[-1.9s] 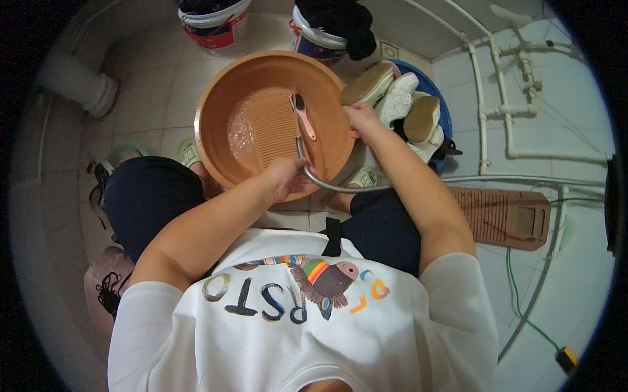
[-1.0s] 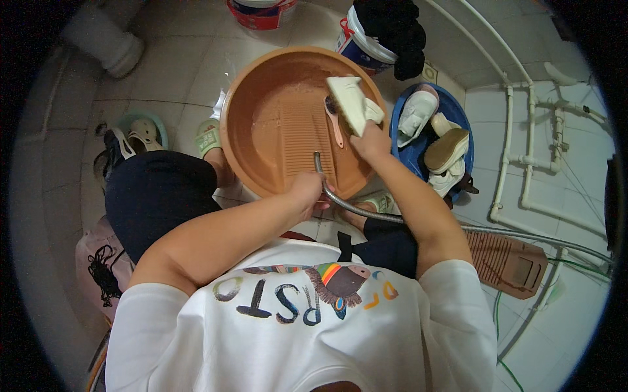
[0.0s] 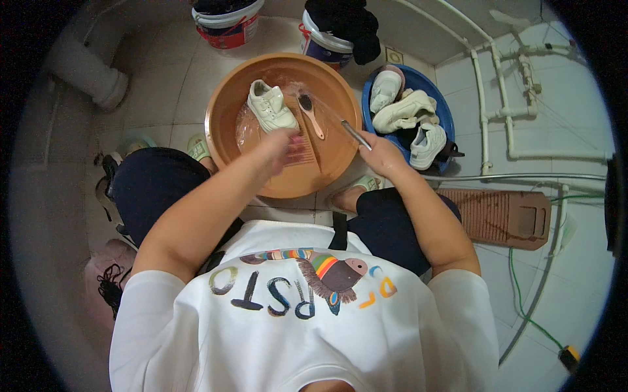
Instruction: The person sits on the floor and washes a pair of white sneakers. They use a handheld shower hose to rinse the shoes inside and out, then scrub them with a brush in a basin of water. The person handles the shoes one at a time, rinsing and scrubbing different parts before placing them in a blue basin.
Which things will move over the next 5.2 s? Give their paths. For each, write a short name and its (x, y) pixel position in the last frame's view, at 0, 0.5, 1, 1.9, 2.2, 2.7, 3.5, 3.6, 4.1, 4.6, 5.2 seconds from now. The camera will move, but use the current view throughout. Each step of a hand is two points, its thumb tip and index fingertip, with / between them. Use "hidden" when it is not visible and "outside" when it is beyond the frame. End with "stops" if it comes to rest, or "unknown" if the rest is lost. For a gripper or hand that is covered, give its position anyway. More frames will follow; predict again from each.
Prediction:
metal shower hose: (356, 136) (363, 138) (400, 124) (452, 153) (450, 153) (457, 145) (450, 130) (448, 123) (393, 113) (366, 119) (339, 124)
left hand: (294, 130)/(301, 135) (233, 100)/(242, 103) (276, 107)/(281, 110) (280, 109)/(285, 113) (277, 108)/(282, 113) (273, 108)/(280, 113) (278, 111)/(283, 115) (280, 112)/(284, 116) (270, 112)/(270, 114) (269, 106)/(271, 109) (265, 121)/(262, 124)
right hand: (359, 147)/(359, 136) (366, 144)/(366, 139) (401, 131)/(401, 123) (456, 161)/(456, 156) (456, 157)/(455, 153) (460, 152)/(460, 148) (455, 137)/(454, 131) (451, 131)/(451, 125) (402, 122)/(398, 113) (375, 129)/(370, 118) (351, 136)/(346, 124)

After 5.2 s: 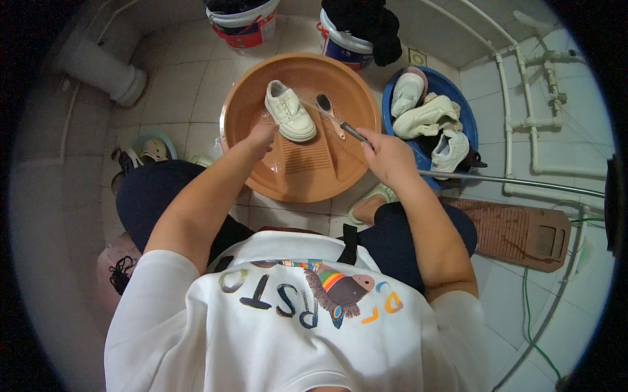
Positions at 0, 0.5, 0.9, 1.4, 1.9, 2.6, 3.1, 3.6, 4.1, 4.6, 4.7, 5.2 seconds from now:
white sneaker: (289, 111) (290, 116) (291, 120) (292, 121) (291, 111) (296, 118) (288, 128) (293, 123) stops
metal shower hose: (354, 132) (355, 129) (361, 122) (354, 133) (359, 126) (364, 132) (359, 136) (355, 137) (348, 134) stops
left hand: (280, 125)/(278, 127) (281, 113)/(274, 98) (288, 123)/(289, 114) (301, 156)/(304, 145) (286, 123)/(274, 114) (301, 120)/(293, 120) (294, 124)/(289, 126) (305, 143)/(296, 133) (299, 147)/(295, 140) (294, 151)/(291, 146) (294, 151)/(291, 146) (298, 148)/(293, 143)
right hand: (366, 146)/(362, 133) (369, 143)/(364, 133) (373, 135)/(369, 127) (367, 141)/(360, 134) (372, 140)/(367, 131) (376, 144)/(373, 140) (371, 147)/(367, 143) (367, 148)/(363, 144) (362, 146)/(357, 139) stops

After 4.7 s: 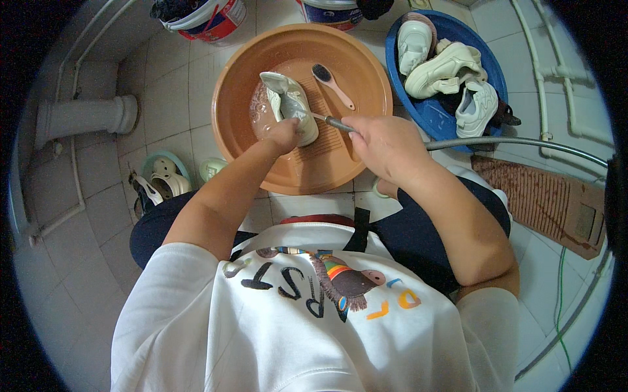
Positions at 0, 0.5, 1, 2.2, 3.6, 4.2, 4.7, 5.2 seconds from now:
left hand: (298, 135)/(295, 129) (300, 133)/(294, 128) (301, 134)/(295, 126) (301, 135)/(296, 115) (303, 135)/(298, 114) (294, 111)/(295, 113) (294, 114)/(289, 108) (289, 112)/(278, 92)
right hand: (355, 135)/(350, 126) (355, 136)/(349, 127) (356, 135)/(355, 134) (358, 136)/(358, 133) (359, 135)/(358, 132) (362, 136)/(362, 134) (363, 136)/(361, 136) (362, 138)/(355, 128)

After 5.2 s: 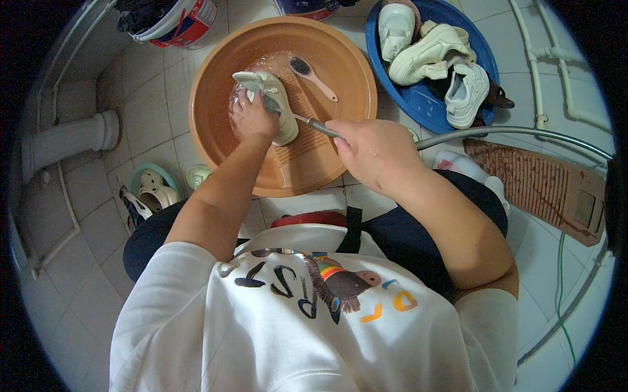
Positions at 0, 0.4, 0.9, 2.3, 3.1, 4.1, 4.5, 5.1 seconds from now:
white sneaker: (273, 106) (274, 114) (280, 125) (284, 135) (284, 136) (279, 131) stops
metal shower hose: (323, 127) (321, 125) (320, 135) (326, 120) (316, 115) (328, 126) stops
left hand: (268, 112)/(256, 92) (258, 120)/(254, 114) (273, 115)/(252, 94) (275, 99)/(269, 95) (273, 82)/(271, 91) (275, 130)/(266, 121) (284, 129)/(270, 112) (276, 138)/(271, 135)
right hand: (343, 141)/(336, 130) (340, 138)/(335, 128) (339, 146)/(339, 141) (342, 134)/(336, 122) (335, 128)/(329, 116) (344, 136)/(338, 125) stops

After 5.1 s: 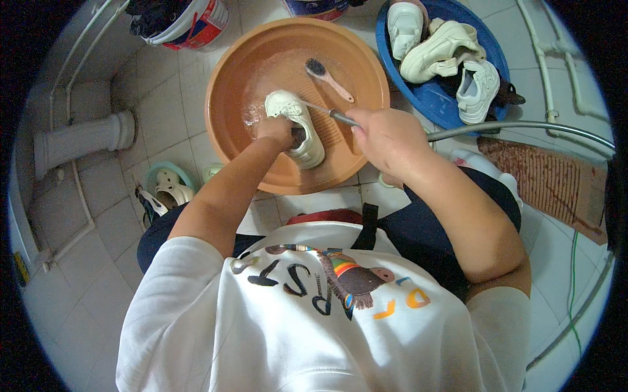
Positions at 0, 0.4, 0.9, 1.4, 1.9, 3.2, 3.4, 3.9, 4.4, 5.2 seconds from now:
white sneaker: (295, 128) (294, 129) (292, 127) (272, 110) (296, 114) (288, 105) (286, 105) (276, 101) (257, 120) (256, 121)
metal shower hose: (343, 119) (348, 117) (349, 117) (342, 111) (342, 118) (341, 120) (345, 112) (359, 107) (350, 108) (335, 136)
left hand: (292, 136)/(287, 133) (280, 132)/(279, 129) (290, 137)/(296, 143) (275, 129)/(260, 111) (296, 126)/(278, 108) (285, 117)/(273, 110) (281, 118)/(268, 109) (284, 123)/(264, 112) (258, 142)/(256, 140) (275, 88)/(277, 94)
right hand: (359, 130)/(355, 120) (368, 129)/(365, 125) (366, 128)/(362, 120) (362, 124)/(359, 118) (359, 128)/(352, 118) (363, 132)/(357, 127) (365, 127)/(360, 118) (377, 120)/(373, 117) (366, 121)/(365, 112) (352, 152)/(342, 130)

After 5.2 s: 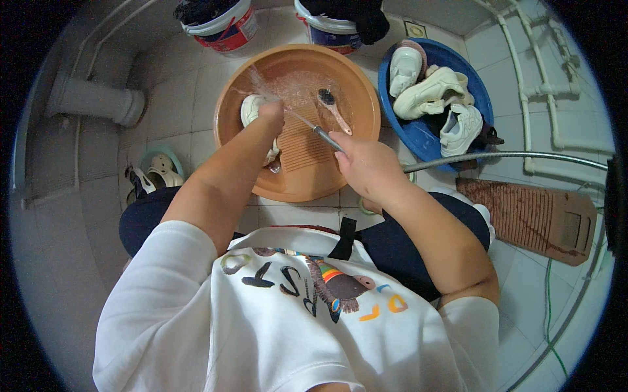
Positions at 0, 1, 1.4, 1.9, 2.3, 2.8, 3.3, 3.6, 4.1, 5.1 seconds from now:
white sneaker: (257, 122) (257, 122) (257, 122) (257, 122) (257, 122) (258, 122) (261, 121) (262, 120) (296, 111) (381, 86)
metal shower hose: (329, 139) (299, 170) (306, 162) (305, 149) (315, 141) (351, 125) (349, 126) (350, 127) (347, 128) (414, 123)
pink scrub brush: (334, 110) (309, 103) (310, 96) (313, 90) (313, 90) (313, 90) (313, 90) (313, 90) hidden hidden
left hand: (281, 102)/(283, 107) (298, 165)/(305, 174) (306, 158)/(311, 167) (302, 139)/(311, 143) (312, 132)/(318, 136) (268, 139)/(248, 130) (264, 138)/(248, 133) (262, 135)/(249, 133) (282, 123)/(286, 121) (368, 99)/(362, 98)
right hand: (341, 154)/(335, 136) (306, 114)/(306, 118) (308, 105)/(309, 114) (303, 119)/(308, 129) (320, 147)/(324, 144) (360, 132)/(362, 134) (358, 136)/(359, 136) (358, 136)/(359, 136) (356, 134)/(356, 133) (345, 111)/(345, 109)

